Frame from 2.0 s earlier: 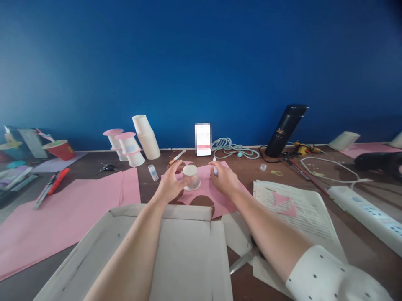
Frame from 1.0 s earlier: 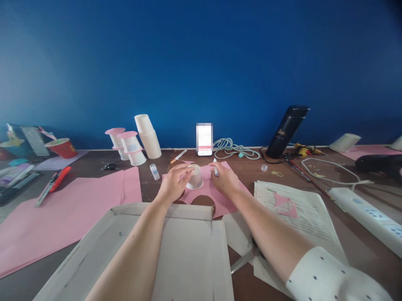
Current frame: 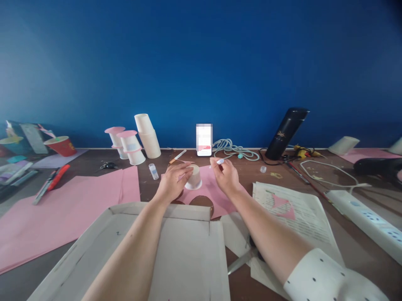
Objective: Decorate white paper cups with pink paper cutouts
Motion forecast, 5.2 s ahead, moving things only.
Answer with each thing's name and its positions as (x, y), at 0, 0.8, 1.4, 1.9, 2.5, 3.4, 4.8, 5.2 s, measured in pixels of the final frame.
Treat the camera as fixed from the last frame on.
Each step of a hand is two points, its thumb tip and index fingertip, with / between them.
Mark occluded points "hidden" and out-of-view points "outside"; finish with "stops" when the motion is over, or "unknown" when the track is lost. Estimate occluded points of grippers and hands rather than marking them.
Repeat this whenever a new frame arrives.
white marker pen: (219, 162) (210, 167) (213, 167) (209, 174) (204, 183) (198, 183) (200, 176) (213, 160)
right hand: (213, 161)/(211, 160) (205, 167)/(203, 172) (210, 167)/(209, 176) (207, 176)/(206, 176) (204, 187)/(203, 187) (197, 189)/(196, 190) (196, 181)/(193, 184) (208, 162)/(207, 167)

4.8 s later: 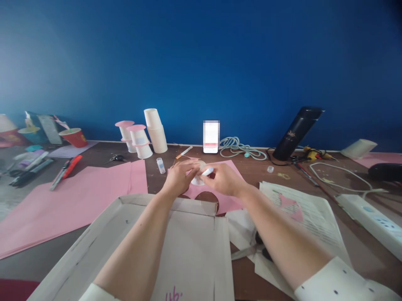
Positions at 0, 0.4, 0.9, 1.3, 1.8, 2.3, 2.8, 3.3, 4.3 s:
white paper cup: (199, 173) (200, 173) (200, 173) (178, 154) (174, 162) (178, 175) (178, 176) (188, 165) (200, 172)
white marker pen: (207, 172) (220, 156) (224, 161) (225, 163) (223, 163) (215, 161) (211, 167) (217, 163) (226, 162)
left hand: (198, 168)/(203, 167) (198, 168)/(202, 165) (202, 173)/(201, 164) (179, 156)/(173, 144) (178, 160)/(175, 152) (182, 170)/(178, 166) (181, 171)/(178, 167) (190, 164)/(188, 154) (202, 172)/(201, 163)
right hand: (203, 177)/(200, 179) (215, 158)/(214, 163) (220, 158)/(220, 161) (222, 160)/(222, 162) (220, 161)/(220, 164) (212, 161)/(207, 160) (208, 168)/(205, 165) (214, 164)/(211, 162) (223, 160)/(221, 165)

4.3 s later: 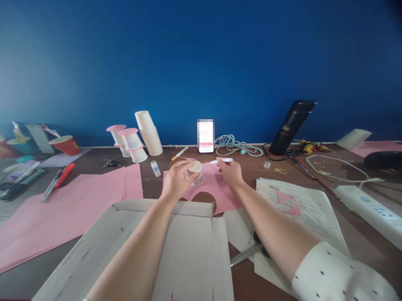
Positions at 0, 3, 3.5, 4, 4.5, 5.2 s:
white paper cup: (195, 173) hidden (192, 173) (192, 172) (193, 174) (168, 149)
white marker pen: (222, 161) (206, 156) (196, 154) (190, 156) (223, 148) (222, 162)
right hand: (218, 159)/(217, 164) (196, 157)/(201, 164) (186, 161)/(194, 163) (186, 164)/(192, 163) (215, 145)/(214, 146) (216, 158)/(213, 155)

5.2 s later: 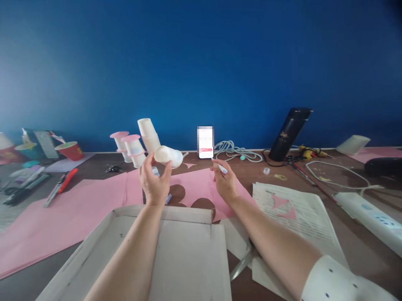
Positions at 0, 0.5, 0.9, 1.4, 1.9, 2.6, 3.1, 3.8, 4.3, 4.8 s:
white paper cup: (168, 156) (121, 158) (126, 170) (132, 177) stops
white marker pen: (221, 168) (217, 171) (215, 173) (215, 173) (214, 172) (214, 172) (234, 151) (236, 159) (234, 162) (228, 161)
left hand: (171, 164)/(156, 153) (139, 162)/(111, 157) (137, 170)/(117, 170) (140, 171)/(114, 168) (170, 171)/(174, 164) (183, 179)/(187, 176) (182, 179)/(186, 178) (152, 170)/(156, 166) (173, 195)/(169, 195) (177, 194)/(176, 196)
right hand: (215, 165)/(212, 162) (211, 169)/(208, 165) (209, 171)/(206, 168) (209, 171)/(206, 168) (210, 171)/(206, 168) (208, 171)/(206, 168) (227, 151)/(223, 148) (233, 160)/(230, 154) (229, 161)/(226, 157) (225, 156)/(221, 159)

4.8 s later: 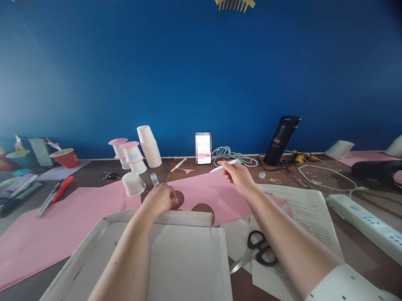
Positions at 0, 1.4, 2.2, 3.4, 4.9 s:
white marker pen: (225, 166) (210, 176) (236, 170) (214, 176) (210, 178)
small lilac pen cap: hidden (198, 185) (209, 178) hidden (194, 183)
left hand: (176, 200)/(175, 202) (194, 189)/(193, 191) (179, 186)/(181, 184) (190, 190)/(193, 193) (193, 186)/(197, 181)
right hand: (222, 162)/(218, 164) (204, 174)/(202, 181) (244, 166)/(242, 168) (214, 183)/(209, 180) (212, 168)/(202, 175)

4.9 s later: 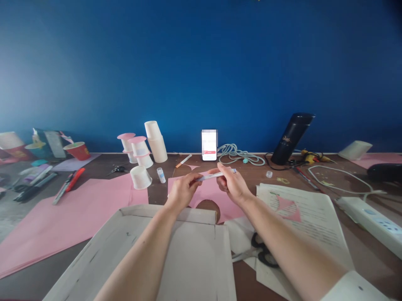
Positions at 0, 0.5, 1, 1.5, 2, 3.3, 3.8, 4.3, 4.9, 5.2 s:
white marker pen: (217, 175) (217, 178) (243, 168) (256, 167) stops
pink paper sheet with round cutouts: (214, 191) (214, 191) (214, 191) (214, 191) (216, 183) (201, 168) (195, 183) (185, 171) (188, 167) (198, 169)
black-handled scissors: (255, 252) (255, 252) (255, 252) (255, 252) (255, 252) (249, 250) (253, 223) (257, 196) (221, 191) (219, 192)
left hand: (199, 182)/(203, 177) (205, 185)/(208, 183) (181, 178)/(185, 176) (187, 184)/(189, 186) (192, 185)/(193, 183) (195, 173)/(195, 172) (197, 175)/(198, 175) (186, 167)/(188, 168) (180, 166)/(186, 160) (185, 168)/(193, 162)
right hand: (219, 165)/(209, 172) (218, 169)/(211, 175) (248, 162)/(247, 164) (230, 173)/(236, 166) (230, 174)/(233, 167) (266, 253)/(252, 251) unknown

